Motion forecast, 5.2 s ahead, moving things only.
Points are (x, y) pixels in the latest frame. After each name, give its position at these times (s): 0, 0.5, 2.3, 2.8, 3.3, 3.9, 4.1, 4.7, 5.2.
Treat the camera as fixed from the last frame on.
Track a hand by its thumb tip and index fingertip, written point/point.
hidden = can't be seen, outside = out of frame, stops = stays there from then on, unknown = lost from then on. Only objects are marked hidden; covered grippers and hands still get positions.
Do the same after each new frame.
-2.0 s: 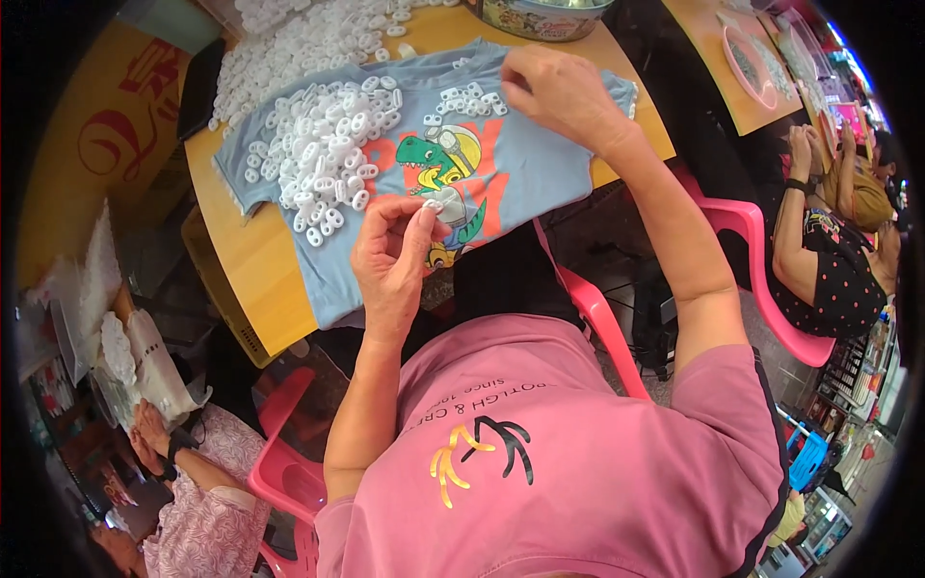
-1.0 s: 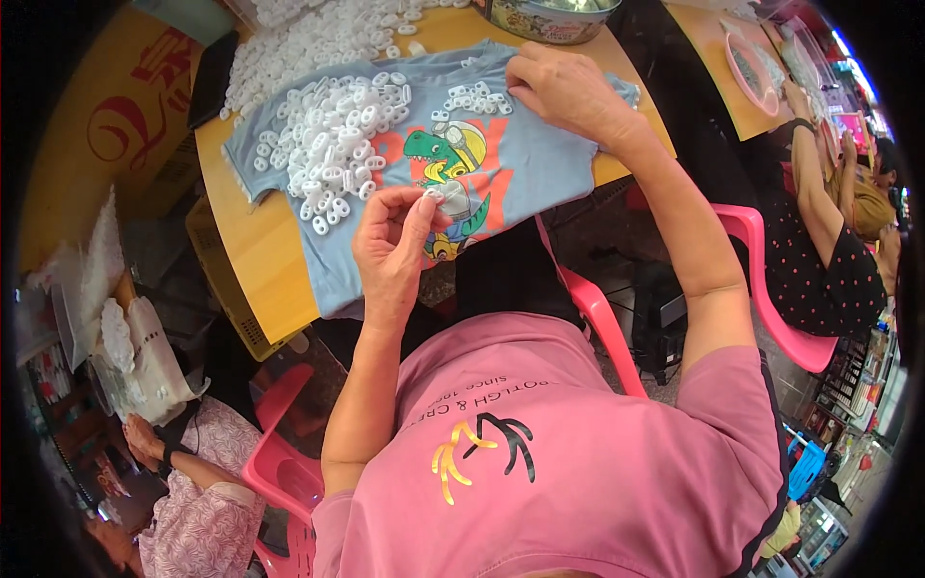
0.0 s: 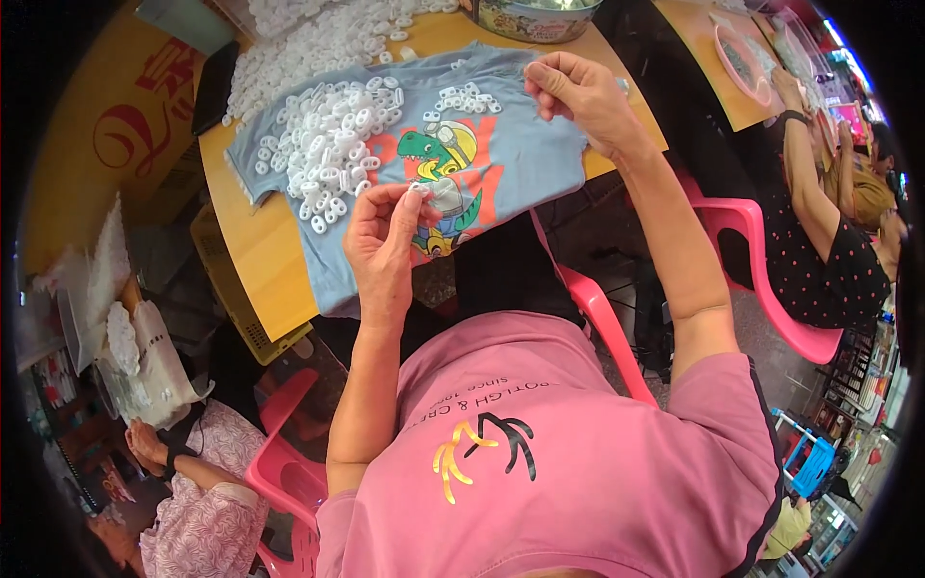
small white plastic two-hole insert: (419, 188) (449, 170) (428, 172) stops
tiny metal spring: (526, 66) (451, 147) (434, 156) (432, 155) hidden hidden hidden (431, 149) hidden
left hand: (415, 196)/(413, 189) (441, 182)/(437, 173) (421, 181)/(422, 175) stops
right hand: (533, 69)/(524, 79) (462, 144)/(456, 153) (438, 155)/(439, 162) (437, 154)/(437, 160) unknown

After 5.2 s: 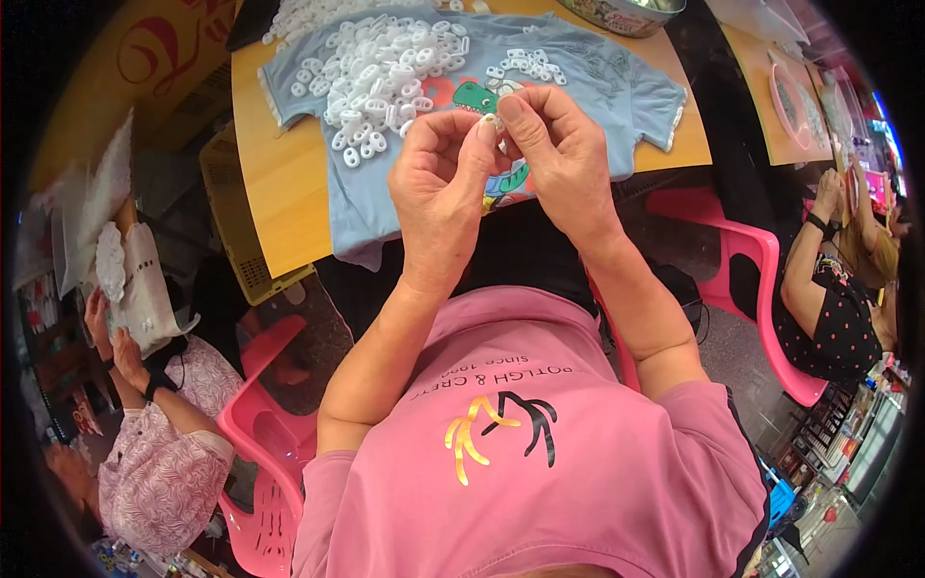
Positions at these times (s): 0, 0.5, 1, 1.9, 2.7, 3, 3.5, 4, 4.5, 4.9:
small white plastic two-hole insert: (491, 120) (482, 122) (497, 142) (478, 166) (369, 174) (407, 136) (444, 120) (444, 118) (445, 123) hidden
white oval plastic shell: hidden hidden hidden hidden hidden (442, 104) (466, 106) (456, 112) (454, 117) (395, 175)
left hand: (486, 127)/(483, 125) (475, 125)/(473, 125) (490, 153)/(490, 153) (473, 169)/(473, 168) (363, 179)/(366, 178) (400, 143)/(405, 141) (439, 124)/(441, 123) (439, 122)/(442, 125) (435, 132)/(447, 124) (384, 187)/(437, 155)
right hand: (506, 104)/(498, 114) (503, 107)/(495, 116) (511, 145)/(523, 140) (488, 172)/(503, 170) (429, 132)/(419, 115) (462, 102)/(446, 98) (489, 108)/(472, 97) (474, 119)/(466, 99) (475, 119)/(465, 87) (419, 178)/(416, 98)

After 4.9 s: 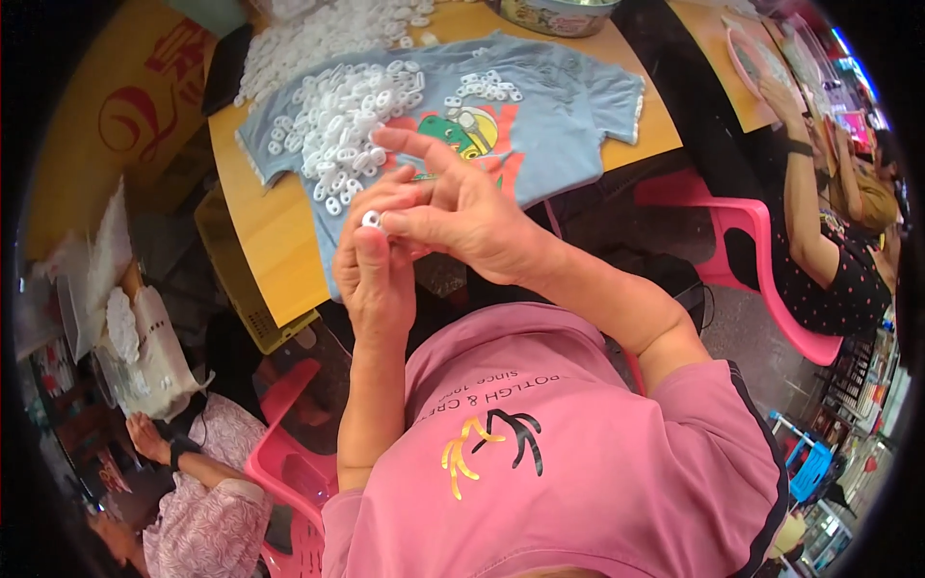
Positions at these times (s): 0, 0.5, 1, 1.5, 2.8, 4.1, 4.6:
white oval plastic shell: (371, 220) (358, 232) hidden hidden hidden hidden hidden
small white plastic two-hole insert: hidden hidden hidden hidden hidden (509, 163) (523, 176)
left hand: (362, 233)/(407, 194) (344, 240)/(374, 206) (211, 277)/(207, 275) (244, 261)/(222, 242) (478, 181)/(484, 167) (499, 168)/(504, 165) (523, 172)/(514, 159)
right hand: (393, 220)/(381, 143) (384, 226)/(371, 158) (569, 104)/(571, 95) (524, 93)/(529, 82) (531, 93)/(528, 80) (524, 171)/(529, 160) (536, 187)/(531, 171)

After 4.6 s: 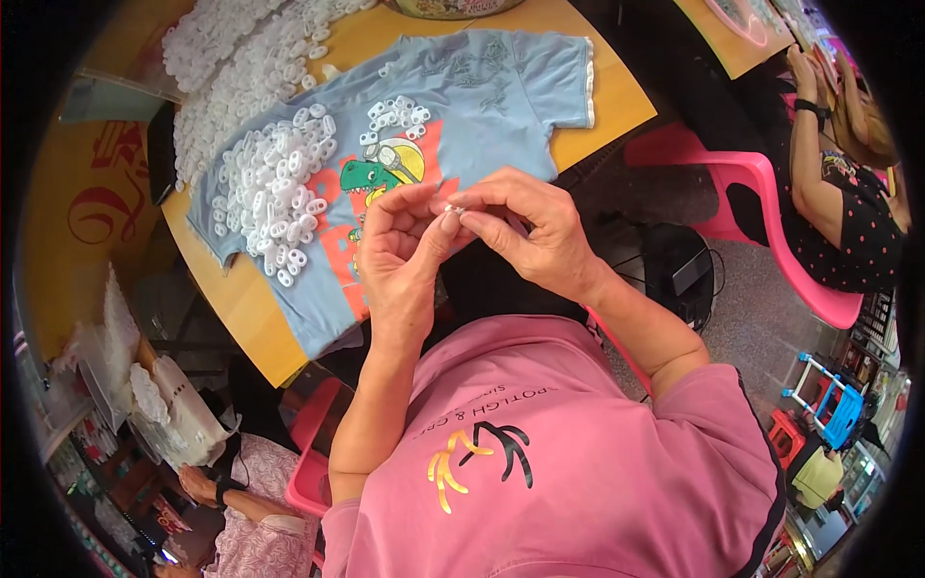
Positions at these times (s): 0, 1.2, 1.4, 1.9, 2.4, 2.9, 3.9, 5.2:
small white plastic two-hole insert: (454, 211) (465, 209) (464, 208) (462, 206) (440, 202) (429, 215) (396, 206) (378, 244)
tiny metal spring: hidden hidden hidden (504, 98) (458, 167) (425, 198) (402, 186) hidden
left hand: (450, 209)/(441, 192) (455, 209)/(456, 206) unknown
right hand: (473, 218)/(461, 203) (515, 109)/(523, 103) (517, 102)/(523, 96) (521, 107)/(517, 96) (465, 165)/(464, 174) (430, 191)/(433, 199) (406, 179)/(416, 181) (389, 245)/(400, 236)

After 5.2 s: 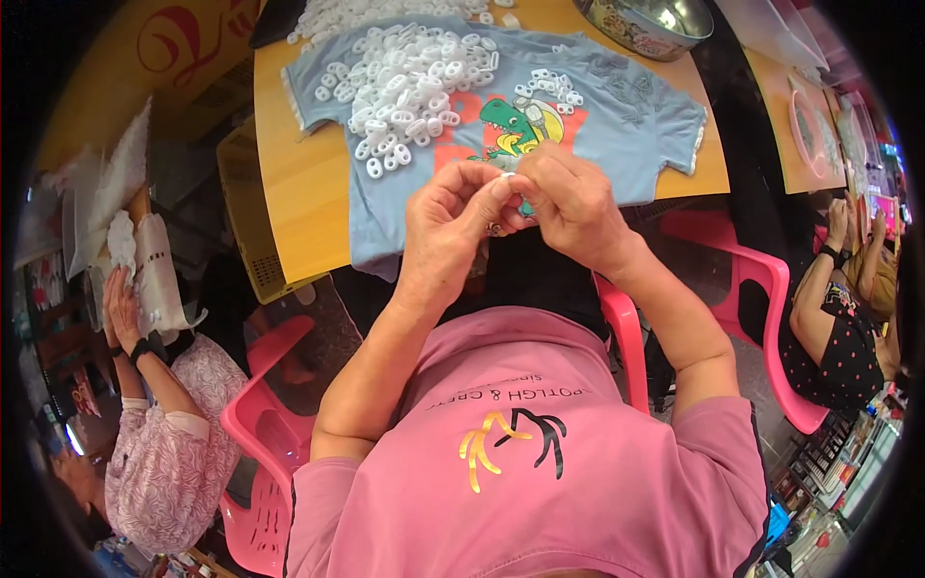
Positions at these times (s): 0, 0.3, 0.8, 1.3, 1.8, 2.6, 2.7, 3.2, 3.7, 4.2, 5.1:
small white plastic two-hole insert: (507, 176) (419, 168) (418, 162) (434, 142) (450, 140) (457, 140) (457, 140) (460, 143) (462, 142) (466, 143) hidden
white oval plastic shell: hidden hidden hidden (466, 127) (478, 121) (481, 133) (481, 133) (483, 128) (474, 135) (473, 137) (390, 196)
left hand: (504, 183)/(506, 182) (415, 178)/(420, 176) (412, 168)/(417, 167) (429, 148)/(433, 149) (445, 147)/(450, 148) (450, 144)/(454, 146) (450, 144)/(454, 146) (457, 148)/(457, 152) (459, 148)/(462, 152) (457, 157)/(461, 148) (393, 210)/(432, 177)
right hand: (518, 182)/(529, 180) (476, 120)/(480, 111) (458, 122)/(459, 107) (480, 133)/(475, 113) (491, 134)/(489, 112) (501, 133)/(477, 110) (500, 134)/(476, 108) (496, 139)/(476, 107) (488, 146)/(475, 114) (489, 147)/(477, 121) (424, 207)/(431, 110)

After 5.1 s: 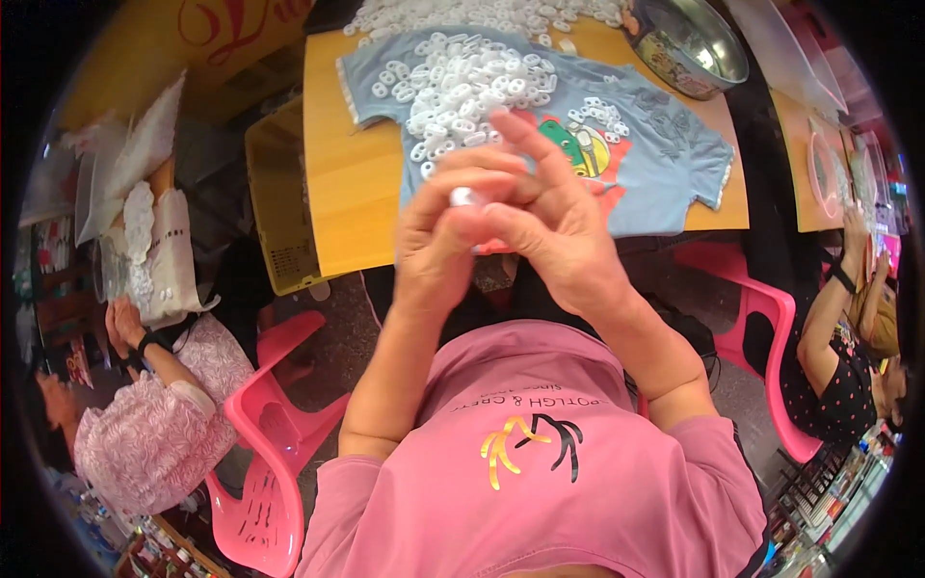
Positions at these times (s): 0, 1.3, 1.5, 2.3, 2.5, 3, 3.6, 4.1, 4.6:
small white plastic two-hole insert: hidden (574, 161) (591, 183) (598, 193) (598, 193) (594, 171) (595, 175) stops
left hand: (469, 212)/(504, 186) (559, 181)/(562, 162) (584, 194)/(584, 179) (594, 191)/(591, 186) (591, 192)/(590, 185) (591, 173)/(587, 173) (589, 181)/(583, 173) stops
right hand: (497, 213)/(503, 122) (587, 169)/(585, 160) (604, 197)/(604, 182) (672, 160)/(669, 152) (671, 159)/(667, 152) (652, 155)/(645, 133) (620, 174)/(603, 168) stops

